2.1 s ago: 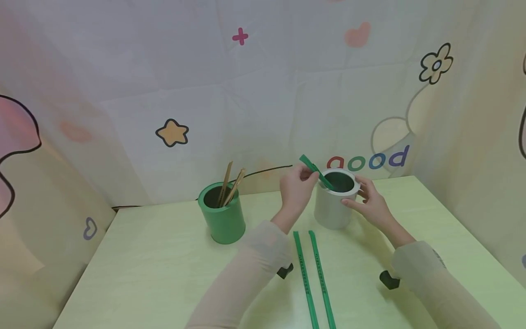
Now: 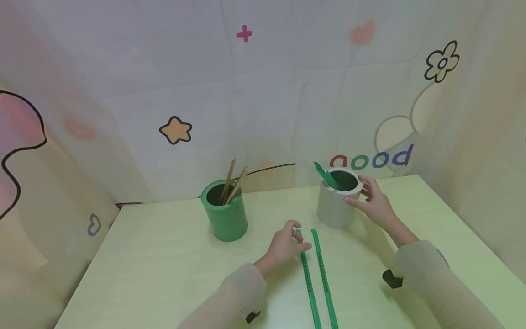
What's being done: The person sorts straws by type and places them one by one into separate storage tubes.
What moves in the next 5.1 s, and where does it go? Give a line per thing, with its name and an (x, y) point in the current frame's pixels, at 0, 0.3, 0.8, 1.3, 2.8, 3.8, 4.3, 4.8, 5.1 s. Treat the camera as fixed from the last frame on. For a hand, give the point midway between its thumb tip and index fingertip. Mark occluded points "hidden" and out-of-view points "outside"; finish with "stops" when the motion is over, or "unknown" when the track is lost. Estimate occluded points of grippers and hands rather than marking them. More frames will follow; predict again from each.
green wrapped straw: (308, 279) (308, 279) (309, 278) (308, 279) (311, 243) (305, 164) (318, 172) (328, 177) hidden
left hand: (306, 230) (306, 238) (307, 243) (305, 243) (308, 211) (298, 159) (317, 169) (325, 185) (323, 200)

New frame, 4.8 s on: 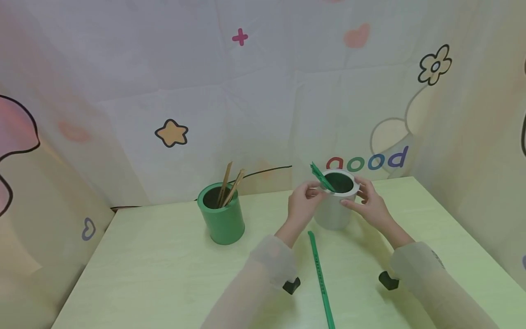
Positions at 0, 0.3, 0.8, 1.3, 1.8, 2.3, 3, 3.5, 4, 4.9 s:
green wrapped straw: (321, 280) (321, 280) (321, 280) (321, 280) (322, 280) (322, 281) (315, 281) (310, 279) (319, 262) (304, 166)
left hand: (322, 187) (319, 202) (318, 227) (319, 239) (319, 243) (317, 244) (315, 245) (314, 246) (315, 229) (294, 160)

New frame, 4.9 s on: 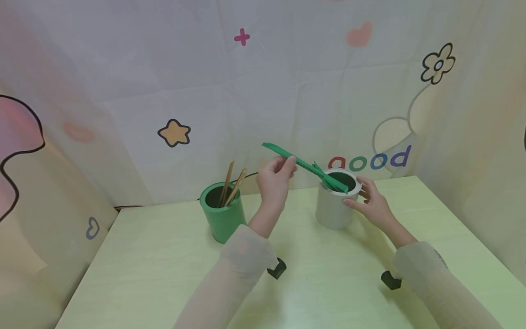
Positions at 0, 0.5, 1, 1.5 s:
green wrapped straw: (306, 165) (311, 168) (321, 174) (324, 177)
left hand: (296, 159) (305, 163) (318, 172) unknown

